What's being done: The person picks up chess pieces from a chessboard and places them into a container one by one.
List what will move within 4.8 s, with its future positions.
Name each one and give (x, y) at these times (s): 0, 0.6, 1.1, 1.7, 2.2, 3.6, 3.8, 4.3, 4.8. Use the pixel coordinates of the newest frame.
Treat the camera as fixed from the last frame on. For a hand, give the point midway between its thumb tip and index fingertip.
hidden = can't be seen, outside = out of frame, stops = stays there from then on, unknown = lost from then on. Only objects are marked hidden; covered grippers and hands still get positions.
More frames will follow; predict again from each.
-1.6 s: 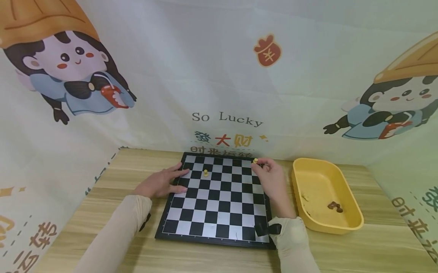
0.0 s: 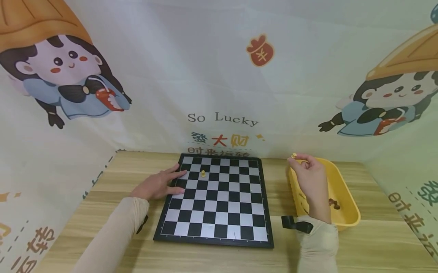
yellow chess piece: (294, 156) (320, 159) (322, 161) (313, 197) stops
right hand: (280, 156) (304, 159) (307, 159) (307, 159) (299, 159) (241, 157) (233, 159) (218, 166) (208, 170)

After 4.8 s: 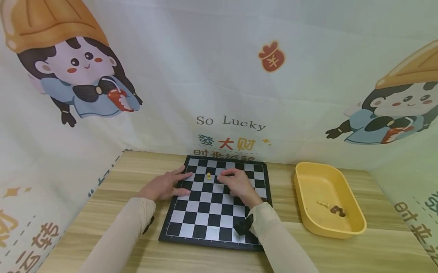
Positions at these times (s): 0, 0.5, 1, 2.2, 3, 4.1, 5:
yellow chess pawn: (209, 176) (209, 176) hidden (209, 175) (208, 174) (216, 176) (232, 173)
right hand: (214, 173) (208, 171) (204, 170) (204, 174) (203, 174) (210, 174) (225, 171)

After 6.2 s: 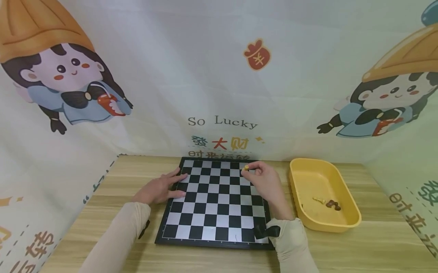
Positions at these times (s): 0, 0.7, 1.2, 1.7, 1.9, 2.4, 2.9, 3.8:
yellow chess pawn: (246, 168) (265, 165) (279, 163) (292, 163) (300, 163) (315, 168) (320, 170) (304, 185)
right hand: (237, 168) (254, 165) (266, 163) (279, 163) (286, 163) (299, 167) (306, 168) (305, 167)

